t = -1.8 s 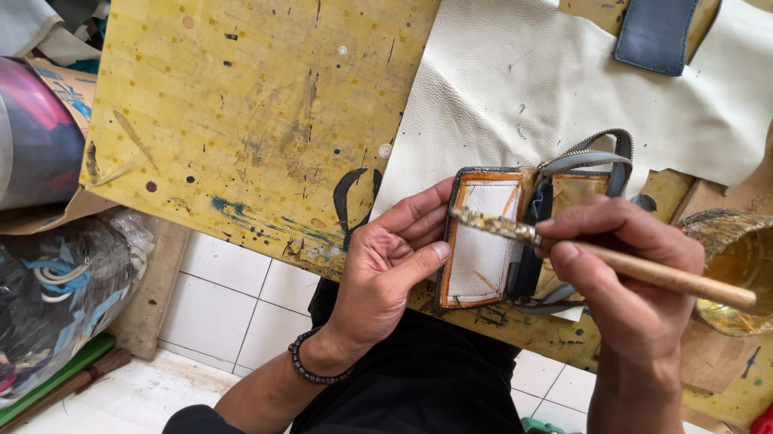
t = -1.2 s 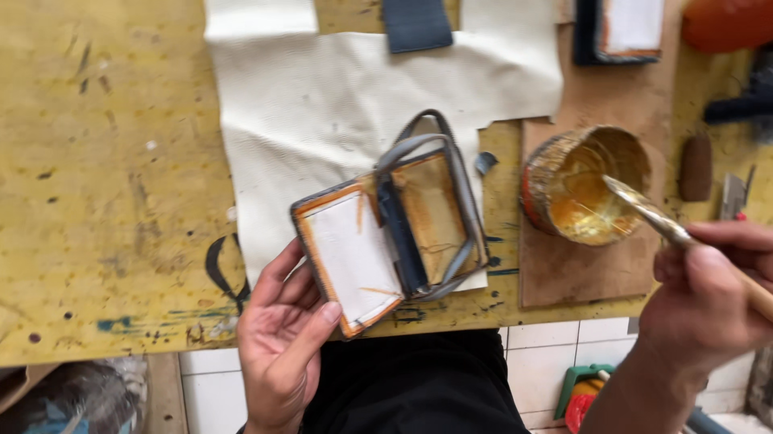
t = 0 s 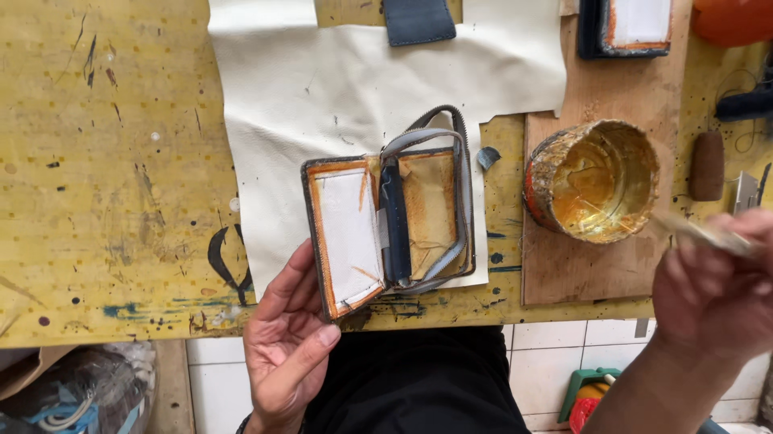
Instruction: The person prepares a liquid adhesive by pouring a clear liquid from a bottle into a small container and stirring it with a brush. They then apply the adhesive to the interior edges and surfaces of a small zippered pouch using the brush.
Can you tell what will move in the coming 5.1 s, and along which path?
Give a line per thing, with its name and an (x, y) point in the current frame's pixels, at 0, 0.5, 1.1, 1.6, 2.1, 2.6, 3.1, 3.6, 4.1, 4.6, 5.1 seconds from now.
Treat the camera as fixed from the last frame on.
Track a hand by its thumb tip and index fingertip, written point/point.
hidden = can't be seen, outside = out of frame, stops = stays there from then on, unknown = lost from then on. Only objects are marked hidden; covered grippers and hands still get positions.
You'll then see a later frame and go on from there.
small zippered pouch: (388, 229) (380, 221) (363, 221) (363, 219) (363, 217) (371, 214) (392, 214) (370, 211) (384, 220) (371, 226) (352, 223)
wooden-handled glue brush: (731, 245) (575, 263) (430, 214) (423, 228) (432, 231) (441, 289) (699, 232) (746, 241) (703, 219) (489, 271) (412, 262)
left hand: (329, 331)/(302, 250) (323, 316)/(303, 247) (315, 311)/(310, 239) (317, 311)/(310, 238) (316, 307)/(310, 238) (318, 302)/(311, 235) (335, 310)/(326, 262) (279, 275)/(273, 244) (292, 260)/(296, 219) (288, 255)/(294, 210) (280, 254)/(292, 209)
right hand: (730, 218)/(708, 228) (599, 269)/(568, 252) (410, 212)/(399, 196) (402, 233)/(392, 213) (400, 238)/(396, 220) (409, 288)/(400, 265) (711, 232)/(705, 222) outside/(743, 232) (742, 224)/(723, 226) (484, 270)/(472, 239) (392, 256)/(393, 235)

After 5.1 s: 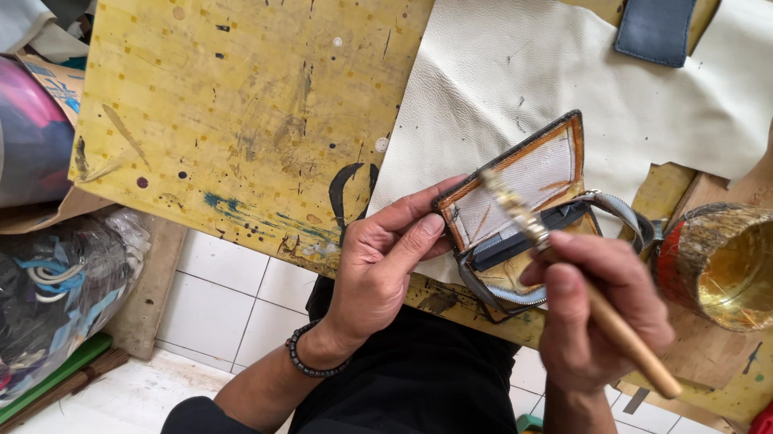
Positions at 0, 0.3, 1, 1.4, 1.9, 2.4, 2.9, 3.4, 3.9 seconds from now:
small zippered pouch: (529, 221) (529, 220) (530, 217) (580, 252) (527, 227) (533, 233) (534, 229) (558, 234) (556, 243)
wooden-handled glue brush: (577, 283) (583, 285) (561, 299) outside outside outside outside outside outside
left hand: (438, 221)/(457, 180) (442, 225)/(460, 182) (445, 220)/(462, 180) (494, 295)/(494, 198) (453, 188)/(451, 176) (458, 198)/(455, 158) (462, 194)/(455, 168) (484, 218)/(480, 163) (498, 221)/(492, 169)
right hand: (559, 269)/(559, 247) (563, 264)/(564, 241) (542, 273)/(545, 252) outside outside outside outside outside outside

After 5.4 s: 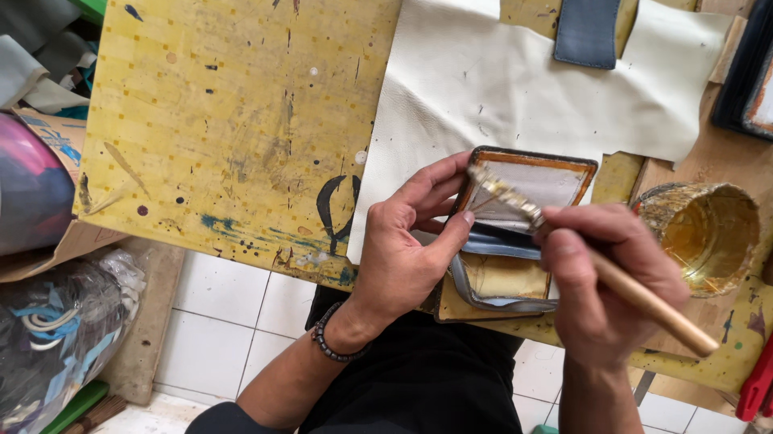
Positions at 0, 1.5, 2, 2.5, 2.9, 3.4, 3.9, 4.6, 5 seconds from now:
small zippered pouch: (517, 231) (538, 209) (555, 218) (562, 215) (547, 218) (528, 242) (518, 240) stops
wooden-handled glue brush: (589, 258) (770, 300) outside outside outside (746, 311) (638, 248) (639, 251) (628, 254)
left hand: (471, 214)/(471, 152) (489, 184)/(489, 120) (492, 196)/(511, 145) (520, 189)/(516, 163) (500, 187)/(495, 167) (498, 206)/(515, 173) (494, 207)/(524, 161) stops
right hand: (561, 229)/(559, 215) outside/(772, 287) outside outside outside (754, 308)/(731, 277) (611, 223)/(606, 207) (599, 227)/(596, 214) (607, 220)/(608, 210)

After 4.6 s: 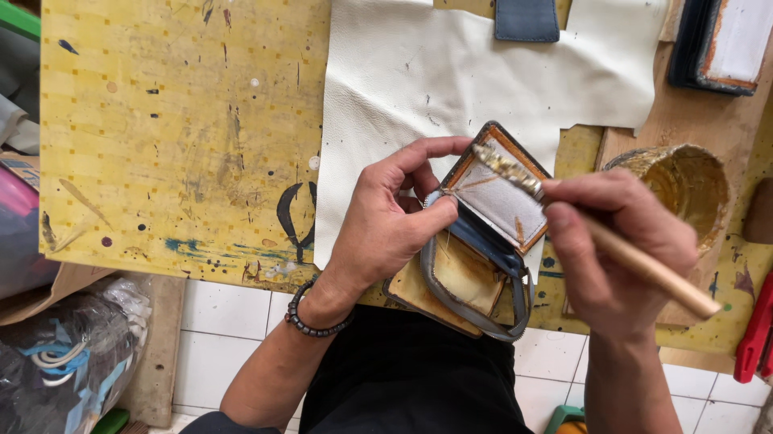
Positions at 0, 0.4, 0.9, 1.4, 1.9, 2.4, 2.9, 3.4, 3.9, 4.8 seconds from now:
small zippered pouch: (475, 231) (475, 230) (501, 208) (516, 210) (516, 217) (497, 214) (487, 211) (493, 211) (526, 208) (518, 210)
wooden-handled glue brush: (592, 229) (583, 233) outside (762, 303) (759, 261) (563, 229) (560, 216) (593, 188) (720, 287) (753, 324)
left hand: (450, 201)/(471, 147) (451, 202)/(472, 147) (461, 191)/(440, 154) (469, 184)/(466, 152) (457, 176)/(461, 170) (448, 180)/(453, 168) (443, 181)/(450, 167) (450, 179)/(453, 167) (482, 239)/(486, 203) (514, 322)/(542, 268)
right hand: (551, 209)/(548, 196) (560, 201)/(560, 190) outside/(765, 266) (754, 269)/(751, 253) outside/(772, 269) (532, 201)/(533, 190) (527, 183)/(524, 180) (567, 153)/(565, 152) (747, 307)/(720, 259) (744, 282)/(733, 275)

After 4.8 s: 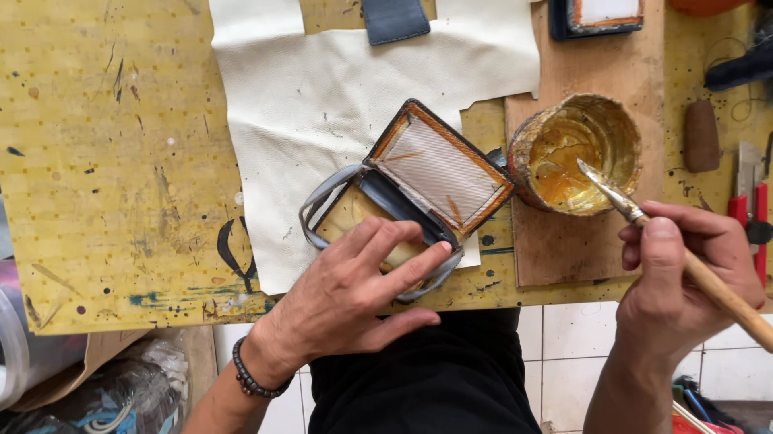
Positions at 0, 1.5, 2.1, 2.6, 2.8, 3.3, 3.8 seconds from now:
small zippered pouch: (411, 199) (395, 186) (394, 188) (394, 184) (393, 185) (395, 183) (390, 177)
wooden-handled glue brush: (682, 258) (671, 235) (549, 276) (542, 281) (538, 293) (523, 306) (636, 280)
left hand: (435, 307)/(443, 249) (433, 189)/(417, 178) (417, 213)/(417, 187) (415, 213)/(415, 189) (415, 213)/(415, 189) (418, 211)/(416, 182) (415, 203)/(398, 172)
right hand: (662, 216)/(654, 211) (652, 219)/(637, 209) (519, 264)/(513, 252) (507, 269)/(504, 263) (503, 276)/(499, 272) (493, 287)/(491, 288) (617, 273)/(607, 250)

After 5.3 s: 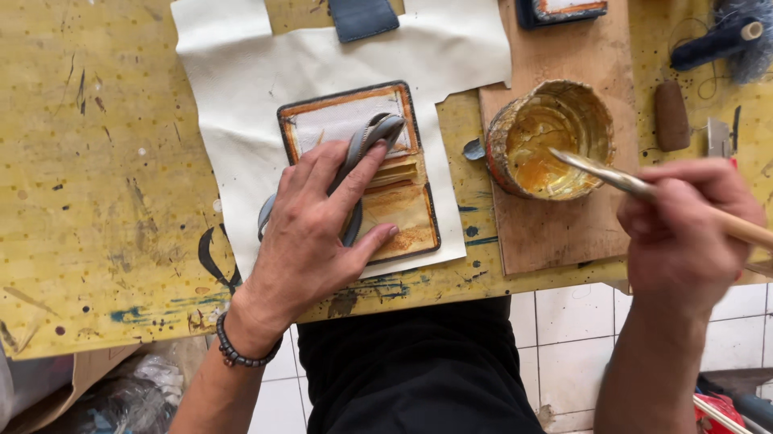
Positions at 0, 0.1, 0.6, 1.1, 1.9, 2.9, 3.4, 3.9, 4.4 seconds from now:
small zippered pouch: (359, 178) (359, 179) (330, 170) (327, 170) (315, 184) stops
wooden-handled glue brush: (682, 205) (688, 210) (548, 257) (529, 234) (515, 271) (481, 248) (430, 213) (435, 202) (443, 205)
left hand: (393, 226)/(380, 144) (391, 228)/(381, 146) (371, 220)/(350, 138) (357, 225)/(343, 139) (365, 223)/(315, 153) (314, 193)/(258, 164) (271, 169)/(243, 136) (217, 131)/(157, 93) (195, 126)/(190, 112)
right hand: (659, 187)/(645, 177) (681, 195)/(660, 188) (519, 242)/(508, 233) (493, 218)/(486, 212) (490, 243)/(487, 244) (458, 252)/(459, 218) (398, 217)/(401, 187) (407, 199)/(404, 179) (420, 197)/(416, 190)

